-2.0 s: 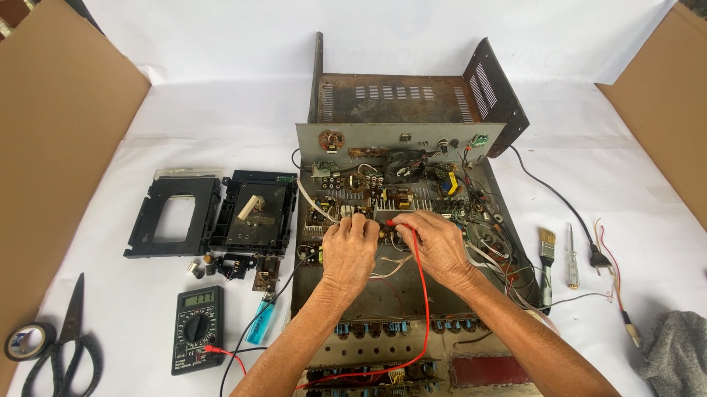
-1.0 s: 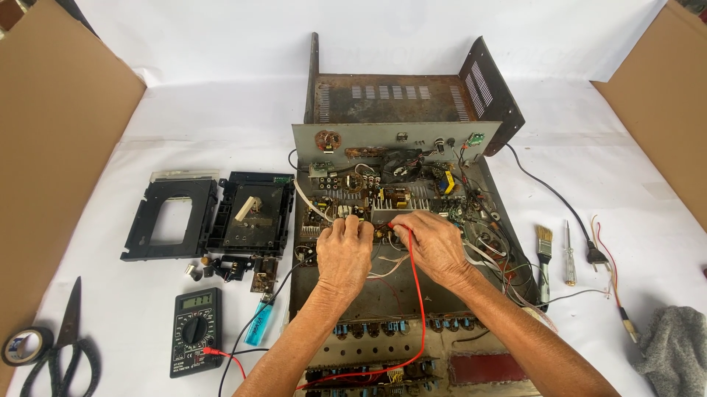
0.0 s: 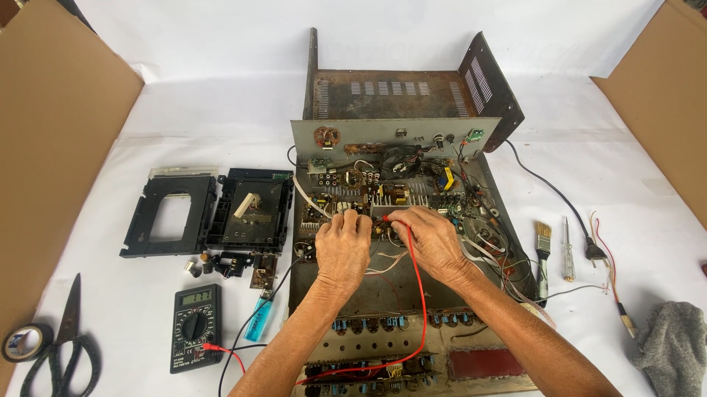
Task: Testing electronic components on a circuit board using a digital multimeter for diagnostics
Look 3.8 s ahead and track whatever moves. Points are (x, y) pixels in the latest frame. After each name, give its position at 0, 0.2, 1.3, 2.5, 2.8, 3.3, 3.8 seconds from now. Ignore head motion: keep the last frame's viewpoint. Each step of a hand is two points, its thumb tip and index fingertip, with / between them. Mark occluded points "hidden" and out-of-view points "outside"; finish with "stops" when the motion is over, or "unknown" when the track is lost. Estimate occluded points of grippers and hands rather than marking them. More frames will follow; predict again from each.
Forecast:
red multimeter probe with lead: (398, 222) (399, 222) (396, 226) (407, 250) (406, 252) (413, 276) (407, 257)
black multimeter probe with lead: (283, 277) (283, 277) (286, 276) (296, 285) (299, 285) (303, 281) (306, 284)
left hand: (362, 230)/(360, 226) (361, 228)/(360, 224) (369, 236)/(368, 230) (387, 235)/(396, 225) (385, 239)/(392, 227) (395, 238)/(400, 236) (392, 235)/(392, 234)
right hand: (392, 220)/(388, 217) (392, 221)/(389, 217) (390, 223)/(388, 221) (392, 238)/(398, 240) (396, 232)/(400, 239) (393, 228)/(398, 231) (390, 232)/(383, 231)

